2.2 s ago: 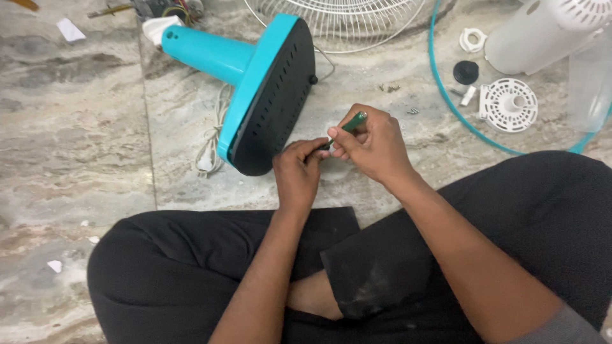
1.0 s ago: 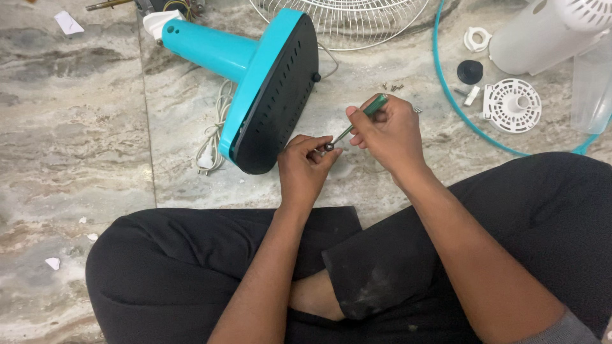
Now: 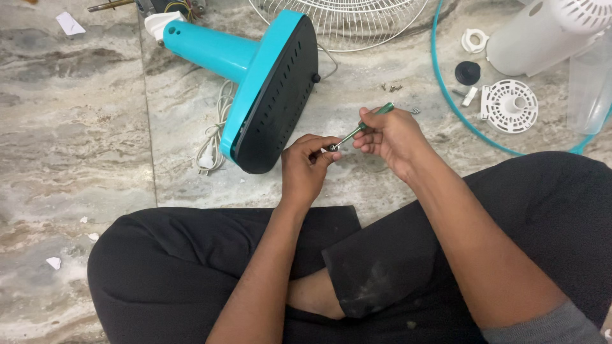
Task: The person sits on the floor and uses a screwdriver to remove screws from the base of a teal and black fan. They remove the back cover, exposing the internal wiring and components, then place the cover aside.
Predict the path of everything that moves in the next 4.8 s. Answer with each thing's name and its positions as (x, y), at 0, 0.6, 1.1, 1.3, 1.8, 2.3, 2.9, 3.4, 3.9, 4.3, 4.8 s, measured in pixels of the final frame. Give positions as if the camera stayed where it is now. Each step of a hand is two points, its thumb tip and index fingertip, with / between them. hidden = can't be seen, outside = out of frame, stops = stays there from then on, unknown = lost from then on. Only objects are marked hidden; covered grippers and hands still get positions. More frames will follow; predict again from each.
green-handled screwdriver: (365, 124) (371, 120) (375, 116) (368, 115) (341, 141) (339, 142) (335, 151) (340, 144) (369, 133) (350, 171) (363, 159)
small black rubber foot: (333, 148) (326, 142) (314, 143) (311, 142) (320, 146) (323, 150) (323, 153) (323, 152) stops
left hand: (341, 154)/(340, 139) (338, 149)/(332, 132) (324, 149)/(317, 135) (322, 146)/(315, 133) (329, 152)/(323, 136) (328, 156)/(325, 142) (330, 158)/(325, 145) (329, 158)/(324, 145) stops
right hand: (363, 111)/(361, 121) (373, 103)/(373, 116) (370, 107)/(373, 117) (357, 119)/(361, 123) (341, 146)/(340, 143) (341, 156)/(346, 150) (343, 155)/(345, 150) (349, 147)/(352, 148) (381, 134)/(379, 135) (363, 179)/(375, 145) (373, 165)/(389, 133)

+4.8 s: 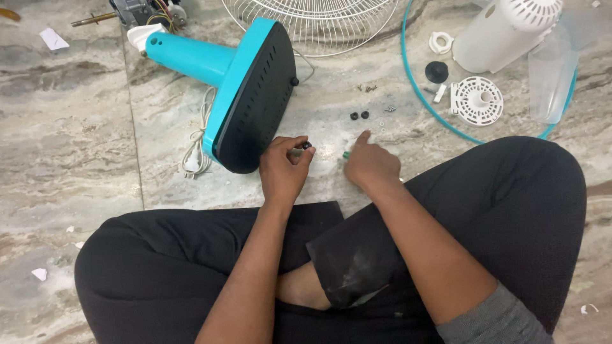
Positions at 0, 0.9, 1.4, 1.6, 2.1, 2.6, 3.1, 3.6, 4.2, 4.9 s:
green-handled screwdriver: (348, 156) (381, 120) (372, 103) (371, 104) (366, 109) (334, 114) (326, 117) (307, 115) (294, 121) (313, 121)
teal and black fan base: (242, 93) (242, 93) (242, 93) (242, 93) (242, 93) (242, 93) (248, 92) (248, 79) (250, 75) (214, 102)
small black rubber foot: (306, 145) (344, 123) (348, 113) (348, 111) (346, 116) hidden hidden hidden (351, 102) (351, 102)
left hand: (312, 151)/(307, 139) (346, 130)/(342, 119) (352, 119)/(345, 108) (353, 119)/(345, 107) (340, 120)/(338, 107) (306, 136)/(307, 119) (248, 121)/(195, 86) (256, 119)/(203, 90) (252, 115)/(217, 90) (199, 148)/(171, 117)
right hand: (357, 161)/(372, 129) (380, 133)/(384, 123) (367, 122)/(369, 111) (366, 121)/(368, 115) (356, 124)/(369, 114) (322, 121)/(331, 116) (322, 120)/(325, 114) (306, 121)/(306, 107) (294, 124)/(291, 117) (314, 125)/(313, 116)

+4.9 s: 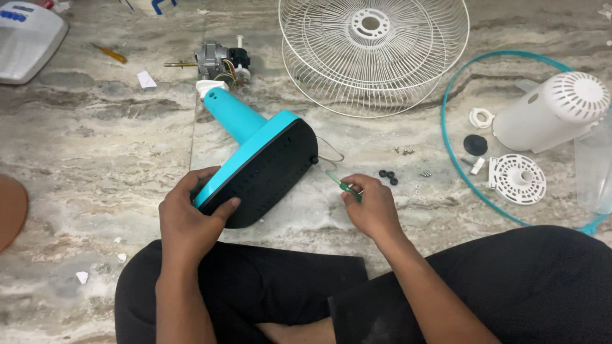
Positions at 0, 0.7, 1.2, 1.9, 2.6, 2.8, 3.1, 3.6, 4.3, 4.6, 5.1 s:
green-handled screwdriver: (344, 186) (318, 195) (309, 197) (310, 196) stops
teal and black fan base: (256, 164) (225, 169) (224, 169) (223, 167) (226, 168) (225, 167) (225, 168) (222, 167) (221, 167) stops
left hand: (235, 204)/(217, 173) (288, 168)/(266, 109) (275, 151)/(226, 146) (276, 151)/(225, 143) (279, 151)/(228, 142) (278, 151)/(229, 143) (277, 152)/(228, 144) (274, 150)/(223, 143) (274, 150)/(222, 143) (274, 147)/(219, 144) (261, 146)/(207, 128)
right hand: (345, 191)/(345, 182) (318, 204)/(323, 199) (309, 204)/(313, 199) (310, 203)/(314, 200) (308, 203)/(312, 200) (310, 203)/(313, 199) (310, 202)/(313, 198) (312, 199)/(311, 200) (313, 198)/(310, 200) (310, 197)/(310, 197) (307, 200)/(312, 193)

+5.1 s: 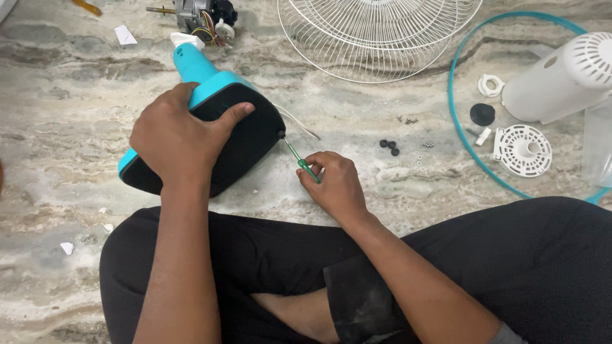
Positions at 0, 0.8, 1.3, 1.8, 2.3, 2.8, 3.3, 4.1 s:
green-handled screwdriver: (302, 163) (303, 163) (304, 164) (302, 165) (304, 168) (301, 162) (312, 164) (353, 178)
teal and black fan base: (205, 130) (205, 129) (208, 131) (213, 134) (218, 139) (218, 136) (219, 136) (257, 190)
left hand: (250, 111)/(192, 91) (245, 114)/(189, 88) (249, 115)/(193, 92) (260, 114)/(208, 93) (274, 118)/(229, 97) (275, 115)/(231, 94) (270, 116)/(222, 95) (229, 143)/(182, 136)
right hand: (300, 172)/(306, 165) (300, 169)/(304, 165) (301, 169)/(305, 168) (300, 172)/(292, 170) (298, 166)/(296, 166) (299, 169)/(294, 170) (308, 168)/(308, 171) (324, 183)/(326, 174)

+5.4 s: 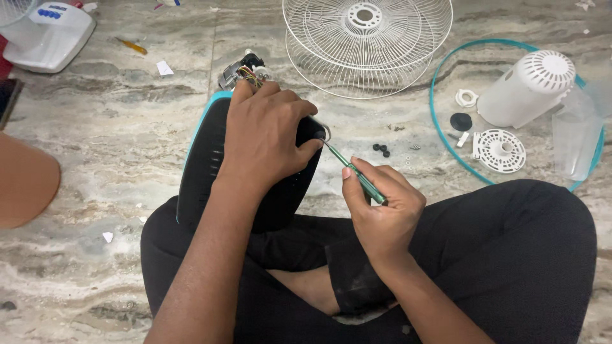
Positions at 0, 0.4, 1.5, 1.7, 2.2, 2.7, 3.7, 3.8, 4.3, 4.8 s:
green-handled screwdriver: (357, 174) (352, 172) (346, 168) (343, 169) (329, 156) (330, 158) (342, 173) (342, 173) (338, 173) (336, 173)
right hand: (347, 169)/(351, 156) (343, 171)/(346, 157) (331, 169)/(345, 159) (329, 167)/(341, 161) (326, 169)/(332, 156) (328, 168)/(335, 157) (335, 176)/(342, 161) (333, 175)/(341, 162) (333, 178)/(338, 159) (318, 177)/(332, 160)

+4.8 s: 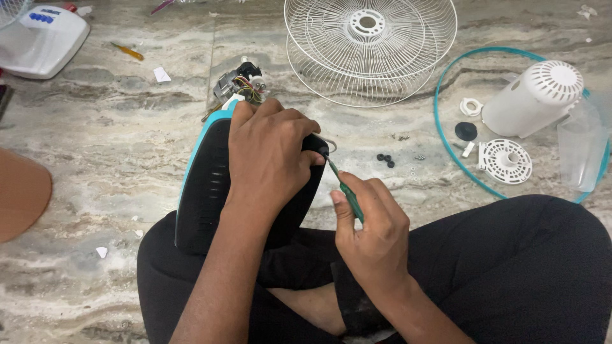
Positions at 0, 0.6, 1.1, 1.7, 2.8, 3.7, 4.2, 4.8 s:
green-handled screwdriver: (346, 190) (345, 181) (337, 169) (342, 171) (352, 179) (347, 185) (350, 180) (349, 177)
right hand: (327, 194)/(342, 176) (338, 186)/(344, 173) (344, 186)/(337, 175) (345, 182)/(352, 180) (344, 180)/(356, 166) (327, 189)/(345, 176) (346, 182)/(358, 172) (346, 182)/(353, 170)

